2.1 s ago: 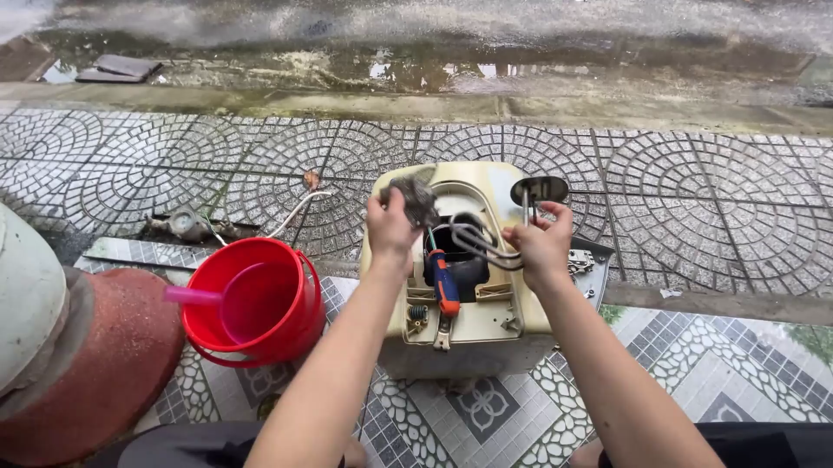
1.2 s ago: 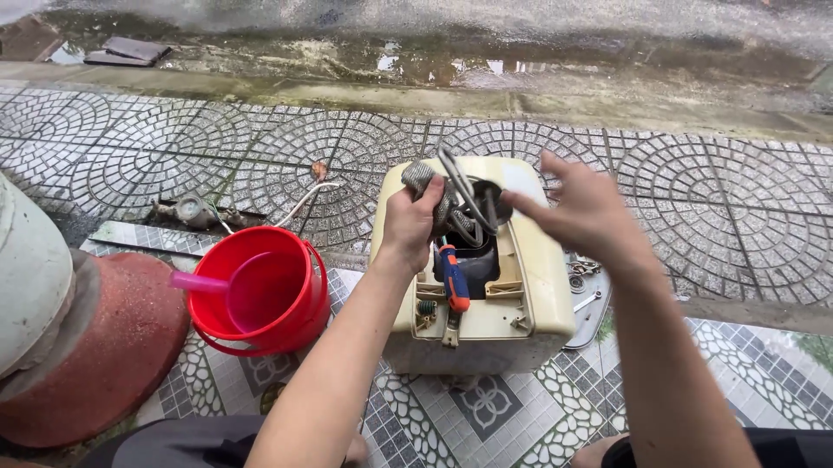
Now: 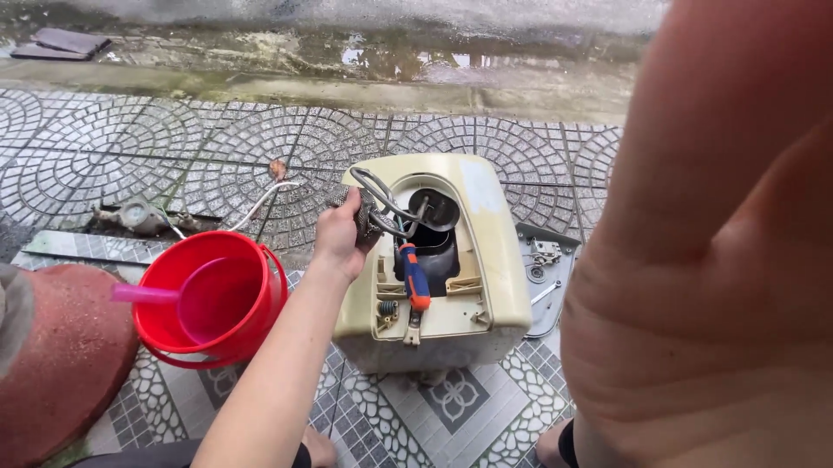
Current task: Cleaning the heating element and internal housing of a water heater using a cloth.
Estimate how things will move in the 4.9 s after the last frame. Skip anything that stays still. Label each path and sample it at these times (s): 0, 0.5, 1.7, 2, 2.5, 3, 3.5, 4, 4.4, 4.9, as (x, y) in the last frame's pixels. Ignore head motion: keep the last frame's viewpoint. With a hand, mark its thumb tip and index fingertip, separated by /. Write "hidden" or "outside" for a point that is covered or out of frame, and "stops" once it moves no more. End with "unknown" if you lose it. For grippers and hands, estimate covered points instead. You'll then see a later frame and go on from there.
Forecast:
coiled metal heating element: (401, 214) (402, 216) (417, 211) (434, 212) (465, 186) (453, 192) (425, 194) (467, 180) (496, 186) (480, 176)
gray mesh scrubbing cloth: (361, 218) (362, 219) (372, 221) (370, 217) (412, 195) (408, 206) (388, 209) (415, 195) (272, 112) (426, 175)
left hand: (355, 184)/(362, 198) (358, 191)/(370, 199) (352, 197)/(363, 201) (376, 198)/(378, 200) (423, 212)/(415, 179) (393, 196)/(380, 186) (388, 216)/(393, 197) (431, 220)/(437, 216) (249, 120)/(249, 99) (449, 220)/(455, 179)
right hand: (600, 326)/(563, 273) (548, 137)/(526, 110) (407, 217)/(430, 181) (442, 218)/(444, 199) (447, 222)/(458, 192) (432, 234)/(446, 197) (408, 242)/(417, 209) (445, 215)/(463, 186) (473, 205)/(495, 174) (452, 208)/(470, 178)

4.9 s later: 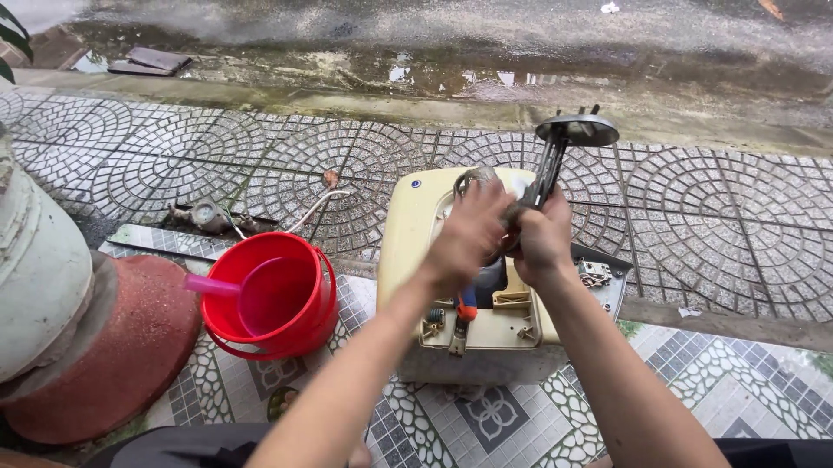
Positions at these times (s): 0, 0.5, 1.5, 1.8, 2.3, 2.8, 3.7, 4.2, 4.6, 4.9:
coiled metal heating element: (536, 189) (508, 199) (479, 214) (467, 217) (473, 210) (481, 210) (449, 208) (505, 199) (480, 222) (484, 216)
gray mesh scrubbing cloth: (482, 186) (456, 205) (421, 219) (398, 217) (427, 230) (435, 228) (422, 236) (450, 230) (393, 213) (440, 223)
left hand: (502, 230)/(511, 191) (478, 232)/(481, 197) (437, 235)/(442, 239) (415, 235)/(421, 226) (439, 247)/(448, 247) (427, 225)/(456, 208) (432, 247)/(442, 252) (466, 232)/(462, 242) (415, 207)/(438, 212) (461, 210)/(485, 224)
right hand: (506, 219)/(525, 190) (485, 237)/(494, 209) (465, 254)/(472, 219) (455, 264)/(464, 231) (462, 248)/(461, 212) (473, 251)/(469, 210) (459, 261)/(452, 232) (486, 233)/(493, 203) (481, 237)/(486, 209) (487, 230)/(491, 217)

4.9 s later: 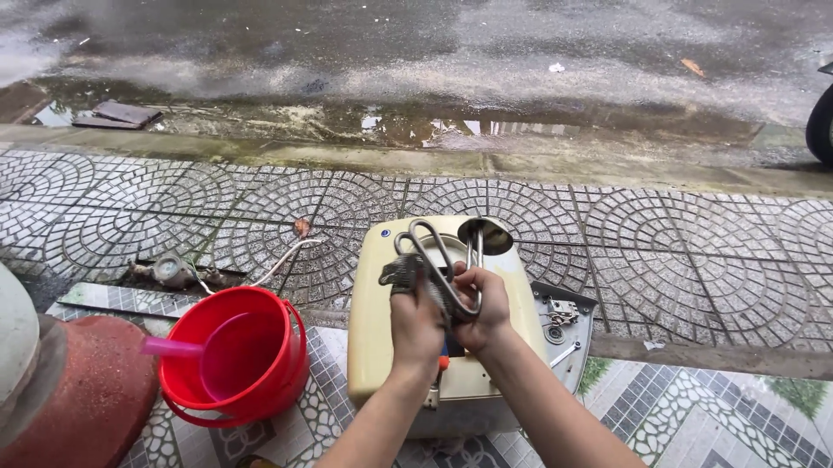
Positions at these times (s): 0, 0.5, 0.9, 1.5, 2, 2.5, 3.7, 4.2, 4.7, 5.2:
coiled metal heating element: (453, 266) (447, 267) (439, 279) (465, 278) (437, 290) (436, 279) (472, 274) (432, 292) (486, 269) (478, 281)
gray mesh scrubbing cloth: (410, 277) (422, 272) (453, 302) (420, 280) (436, 283) (435, 269) (431, 263) (396, 270) (498, 296) (400, 246)
left hand: (429, 264)/(453, 276) (426, 270)/(431, 290) (450, 321)/(447, 331) (404, 298)/(423, 270) (442, 282)/(442, 279) (456, 275)/(448, 283) (431, 268)/(436, 246) (414, 279)/(421, 274) (500, 306)/(507, 323) (407, 257)/(412, 245)
right hand: (456, 280)/(460, 267) (479, 226)/(460, 237) (449, 282)/(464, 273) (486, 272)/(510, 262) (452, 294)/(473, 282) (453, 290)/(470, 277) (515, 215)/(524, 248) (432, 259)/(463, 285) (519, 221)/(525, 247) (467, 262)/(497, 268)

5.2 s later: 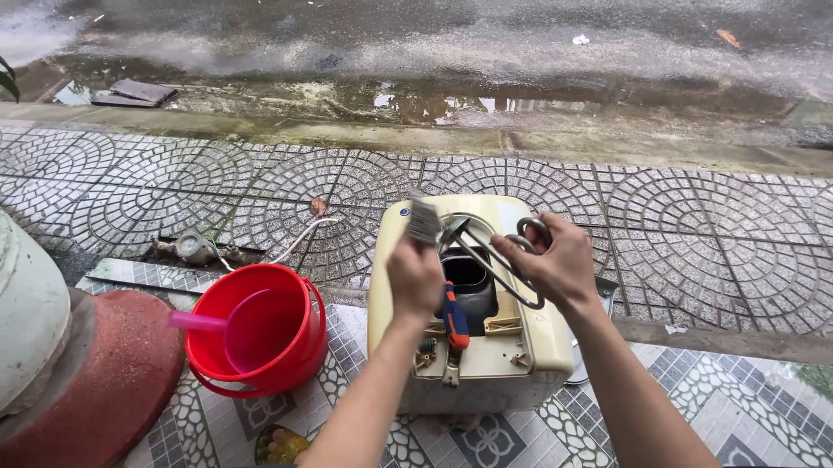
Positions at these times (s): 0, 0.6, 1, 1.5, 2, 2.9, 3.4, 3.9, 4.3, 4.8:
coiled metal heating element: (501, 260) (487, 262) (493, 277) (501, 274) (504, 264) (510, 278) stops
gray mesh scrubbing cloth: (422, 224) (474, 246) (521, 315) (432, 243) (449, 251) (475, 264) (395, 262) (396, 246) (407, 206) (377, 245)
left hand: (430, 234)/(434, 223) (479, 300)/(480, 253) (513, 346)/(534, 315) (424, 257)/(432, 255) (470, 267)/(469, 244) (455, 259)/(461, 254) (375, 261)/(371, 252) (402, 252)/(382, 237) (435, 205)/(407, 189) (410, 240)/(368, 244)
right hand: (491, 240)/(522, 246) (461, 265)/(504, 270) (475, 256)/(520, 268) (489, 264)/(522, 239) (482, 269)/(510, 252) (493, 246)/(527, 240) (533, 231)/(543, 252) (540, 247)/(553, 248) (541, 253)/(551, 254) (547, 246)/(552, 248)

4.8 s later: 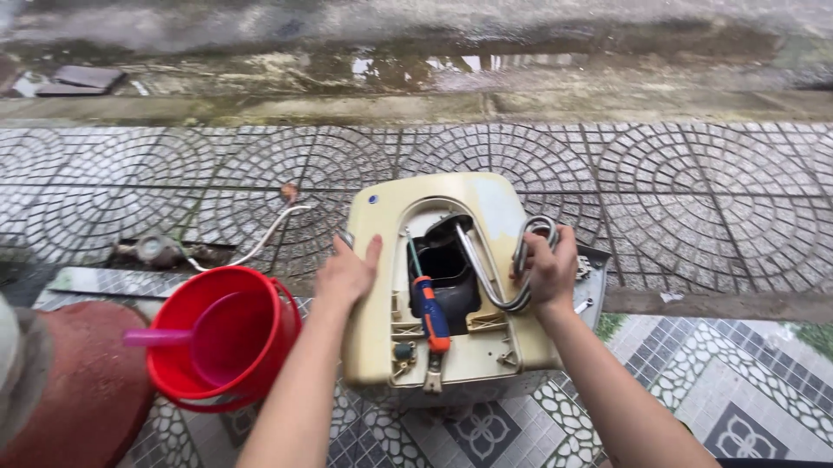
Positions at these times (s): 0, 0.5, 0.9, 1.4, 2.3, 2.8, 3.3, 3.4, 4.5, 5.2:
gray mesh scrubbing cloth: (344, 242) (394, 253) (383, 192) (373, 281) (432, 279) (466, 278) (491, 308) (476, 267) (491, 305) (467, 259)
left hand: (378, 235)/(335, 240) (430, 257)/(408, 246) (410, 196)/(395, 187) (389, 304)/(385, 277) (466, 245)/(473, 256) (456, 276)/(472, 280) (473, 306)/(493, 292) (466, 265)/(483, 261) (481, 304)/(496, 290) (466, 294)/(479, 268)
right hand: (531, 233)/(537, 234) (529, 233)/(538, 236) (525, 237)/(533, 239) (526, 237)/(533, 240) (517, 248)/(530, 241) (503, 265)/(519, 244) (515, 261)/(524, 246) (515, 261)/(527, 242) stops

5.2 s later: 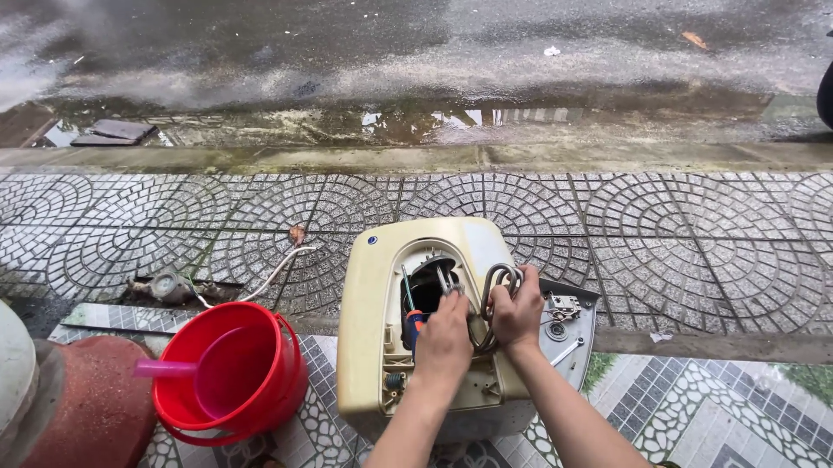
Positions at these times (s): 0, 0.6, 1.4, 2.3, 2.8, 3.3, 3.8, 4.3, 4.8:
coiled metal heating element: (476, 303) (471, 300) (473, 306) (471, 310) (472, 310) (469, 308) (472, 309) (467, 307) (456, 296)
gray mesh scrubbing cloth: (456, 294) (473, 334) (454, 285) (438, 270) (431, 262) (411, 276) (433, 261) (413, 274) (383, 260)
left hand: (455, 327)/(467, 302) (446, 340)/(468, 330) (443, 296)/(460, 279) (436, 265)/(442, 265) (418, 271)/(429, 256) (398, 291)/(405, 288) (418, 268)/(427, 259) (402, 280)/(412, 262) (391, 272)/(387, 258)
right hand: (500, 292)/(510, 275) (494, 294)/(507, 277) (491, 296)/(504, 281) (488, 298)/(504, 277) (491, 300)/(504, 282) (493, 298)/(503, 282) (494, 298)/(504, 282) (490, 297)/(501, 281) (487, 279)/(494, 274)

